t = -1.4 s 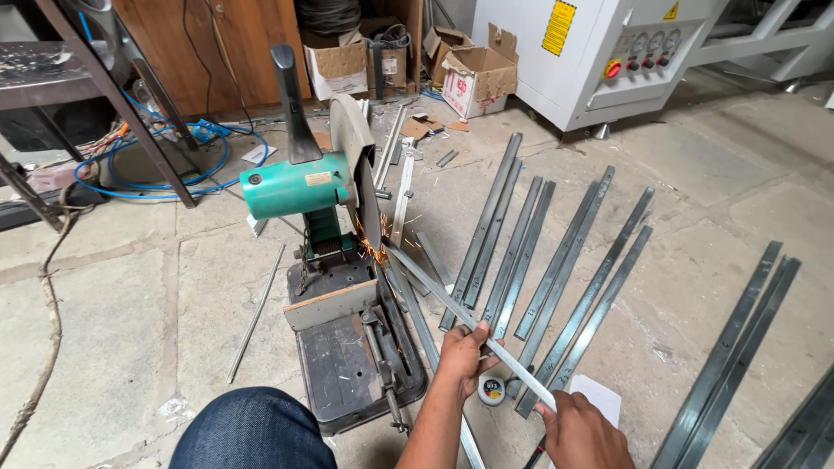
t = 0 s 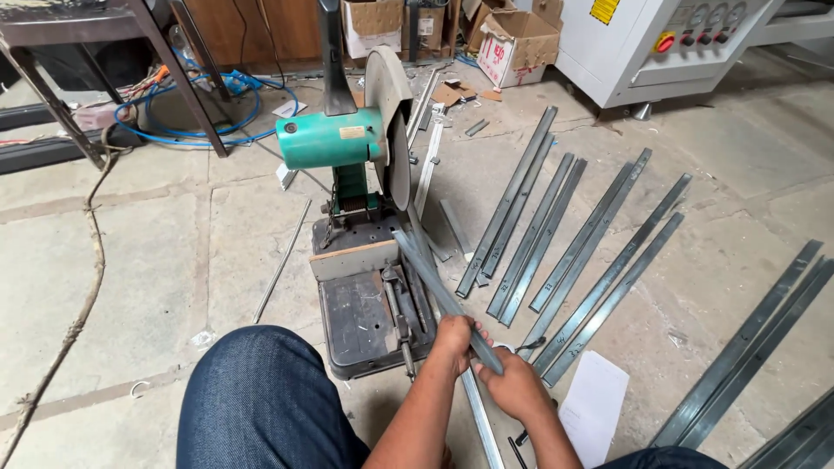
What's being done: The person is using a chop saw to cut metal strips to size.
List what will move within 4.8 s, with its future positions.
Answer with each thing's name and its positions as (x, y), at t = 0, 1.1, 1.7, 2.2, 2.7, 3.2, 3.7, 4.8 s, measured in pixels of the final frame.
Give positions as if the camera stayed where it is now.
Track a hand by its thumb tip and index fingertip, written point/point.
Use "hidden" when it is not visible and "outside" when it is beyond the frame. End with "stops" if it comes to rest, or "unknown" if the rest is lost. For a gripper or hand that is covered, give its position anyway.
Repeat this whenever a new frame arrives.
galvanized metal channel strip: (447, 302) (442, 290) (442, 290) (445, 292) (448, 295) (445, 294) (443, 295) (489, 294)
left hand: (471, 319)/(474, 320) (467, 301)/(463, 306) (470, 300)/(464, 307) (473, 301)/(466, 308) (475, 301)/(467, 308) (475, 304)/(465, 310) (472, 301)/(466, 308) (522, 310)/(525, 315)
right hand: (480, 368)/(489, 356) (468, 361)/(478, 345) (469, 361)/(482, 347) (471, 362)/(483, 347) (471, 362)/(485, 349) (467, 361)/(474, 353) (465, 363)/(475, 350) (542, 364)/(541, 361)

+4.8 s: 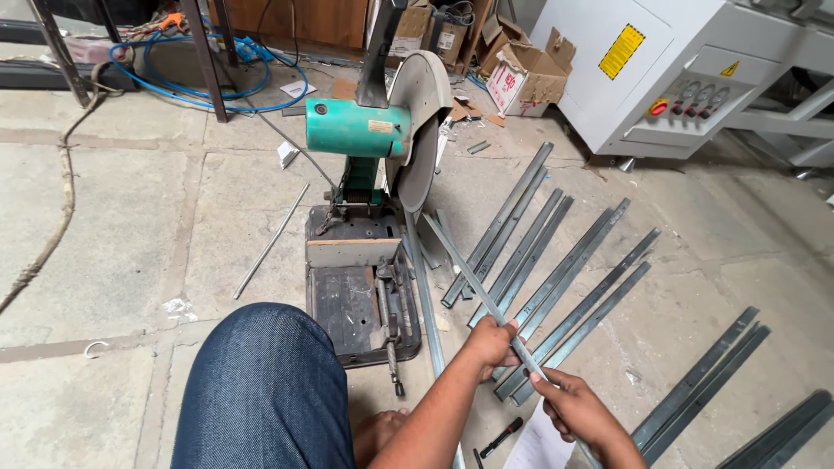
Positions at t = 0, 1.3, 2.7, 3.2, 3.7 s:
galvanized metal channel strip: (487, 302) (509, 310) stops
left hand: (515, 323)/(516, 328) (535, 336)/(538, 332) (513, 314)/(518, 313) stops
right hand: (534, 376)/(529, 373) (564, 395)/(569, 382) (560, 394)/(575, 364) (557, 394)/(570, 370) (556, 392)/(570, 372)

